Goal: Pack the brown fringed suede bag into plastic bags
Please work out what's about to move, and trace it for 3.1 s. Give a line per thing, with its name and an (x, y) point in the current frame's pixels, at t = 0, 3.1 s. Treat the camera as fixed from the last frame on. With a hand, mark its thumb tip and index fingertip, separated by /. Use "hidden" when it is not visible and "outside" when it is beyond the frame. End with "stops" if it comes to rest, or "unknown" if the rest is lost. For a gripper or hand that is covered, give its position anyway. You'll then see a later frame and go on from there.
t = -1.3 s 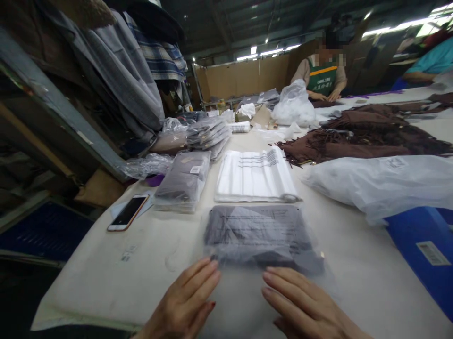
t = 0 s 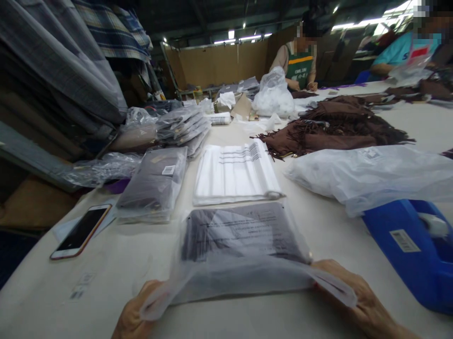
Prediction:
left hand: (165, 292)/(165, 290) (249, 260)/(257, 237)
right hand: (320, 282)/(311, 286) (306, 267)/(315, 281)

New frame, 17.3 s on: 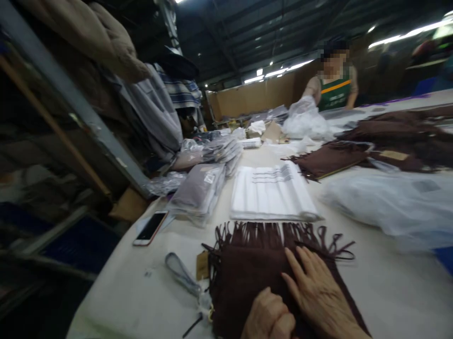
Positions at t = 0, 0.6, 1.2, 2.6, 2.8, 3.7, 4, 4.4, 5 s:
brown fringed suede bag: (273, 285) (269, 284) (270, 289) (275, 295) (276, 294) (274, 290) (273, 290) (271, 289) (265, 285)
left hand: (257, 306)/(267, 297) (187, 279)/(206, 273) (185, 314)/(184, 328) (201, 332)/outside (194, 324)/outside (202, 338)/(204, 338) (209, 331)/(215, 329) (204, 327)/(215, 304) (198, 310)/(220, 313)
right hand: (283, 273)/(283, 251) (286, 275)/(284, 252) (286, 276)/(284, 253) (286, 275)/(285, 253) (286, 276)/(285, 253) (290, 280)/(283, 258) stops

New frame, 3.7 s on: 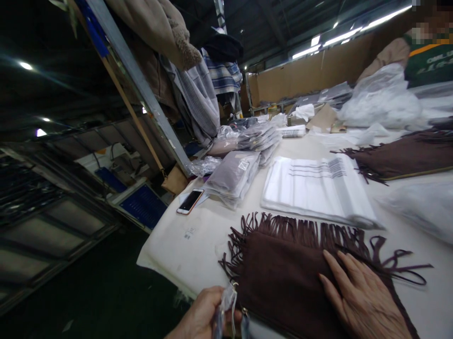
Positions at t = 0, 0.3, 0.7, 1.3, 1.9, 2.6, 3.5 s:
brown fringed suede bag: (308, 284) (308, 284) (305, 282) (299, 276) (304, 279) (311, 289) (308, 238)
left hand: (233, 296)/(234, 298) (240, 293)/(245, 294) (236, 288)/(246, 275) (233, 274)/(251, 283) (255, 250)/(257, 232) (265, 257)/(267, 245) (281, 217)/(293, 234)
right hand: (331, 282)/(323, 258) (332, 281)/(324, 258) (332, 282)/(324, 257) (332, 280)/(323, 256) (328, 281)/(327, 256) (376, 282)/(367, 255) (342, 230)/(328, 239)

